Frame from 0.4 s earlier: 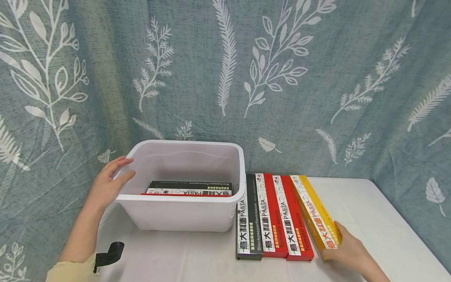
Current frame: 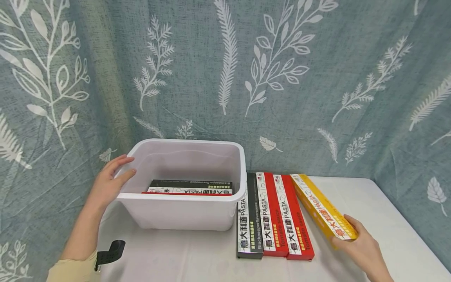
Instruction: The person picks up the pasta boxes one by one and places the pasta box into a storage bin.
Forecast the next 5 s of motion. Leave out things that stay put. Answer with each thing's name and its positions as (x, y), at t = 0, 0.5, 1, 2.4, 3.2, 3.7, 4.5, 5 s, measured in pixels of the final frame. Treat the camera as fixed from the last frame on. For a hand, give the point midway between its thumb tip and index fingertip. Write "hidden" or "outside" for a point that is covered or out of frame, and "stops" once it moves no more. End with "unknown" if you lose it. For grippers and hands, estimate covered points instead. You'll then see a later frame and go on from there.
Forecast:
yellow pasta box: (322, 208) (328, 205) (329, 205) (322, 193) (285, 175) (248, 172) (221, 173) (218, 172)
right hand: (326, 222) (337, 213) (338, 211) (339, 199) (310, 183) (273, 175) (236, 165) (232, 158)

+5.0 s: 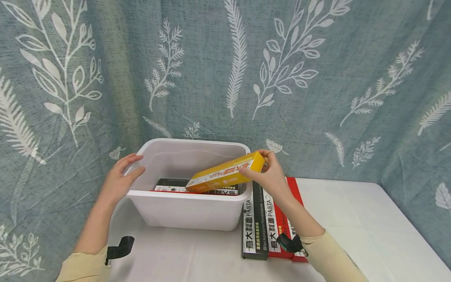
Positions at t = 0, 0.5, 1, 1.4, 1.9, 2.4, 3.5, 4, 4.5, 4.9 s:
yellow pasta box: (225, 173) (213, 172) (197, 181) stops
red pasta box: (295, 197) (295, 197) (295, 197) (295, 197) (295, 197) (295, 197) (295, 197) (295, 197) (298, 212) (297, 213)
right hand: (239, 159) (231, 156) (227, 160) (239, 165) (264, 181) (280, 199) (290, 229) stops

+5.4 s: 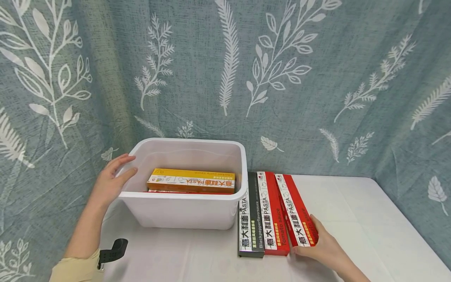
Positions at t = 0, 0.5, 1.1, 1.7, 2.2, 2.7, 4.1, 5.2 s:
red pasta box: (295, 210) (301, 205) (306, 202) (312, 198) (307, 188) (298, 180) (236, 180) (209, 176)
right hand: (290, 227) (299, 218) (308, 207) (321, 201) (323, 194) (319, 187) (267, 172) (228, 156)

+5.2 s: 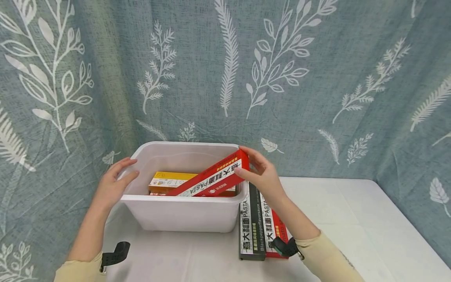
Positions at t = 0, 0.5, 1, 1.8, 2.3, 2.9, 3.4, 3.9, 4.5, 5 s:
red pasta box: (211, 178) (187, 192) stops
red pasta box: (272, 219) (272, 219) (272, 219) (272, 219) (272, 219) (272, 219) (272, 219) (272, 219) (271, 210) (273, 209)
right hand: (229, 157) (221, 167) (234, 174) (260, 186) (268, 198) (269, 211) (266, 223) (262, 224) (264, 224) (268, 228)

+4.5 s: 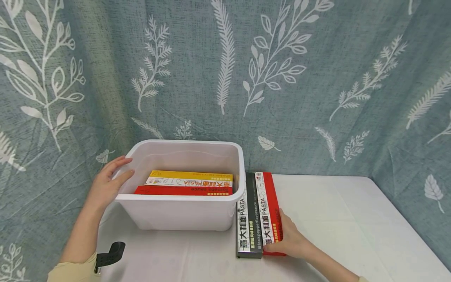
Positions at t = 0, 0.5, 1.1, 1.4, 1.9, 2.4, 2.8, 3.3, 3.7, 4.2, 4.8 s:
red pasta box: (268, 211) (270, 210) (271, 211) (273, 210) (279, 205) (282, 202) (287, 199) (294, 191) (292, 179) (282, 164) (247, 167)
right hand: (261, 222) (265, 226) (266, 227) (269, 227) (279, 219) (283, 211) (294, 201) (309, 191) (312, 182) (307, 172) (274, 168)

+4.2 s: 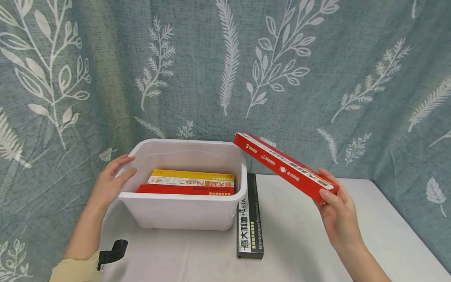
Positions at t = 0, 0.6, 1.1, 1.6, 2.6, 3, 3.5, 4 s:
red pasta box: (285, 167) (250, 169) (231, 176) (219, 173) (198, 167) (190, 177) stops
right hand: (309, 174) (276, 170) (251, 170) (239, 162) (227, 155) (236, 157) (253, 168) (258, 182)

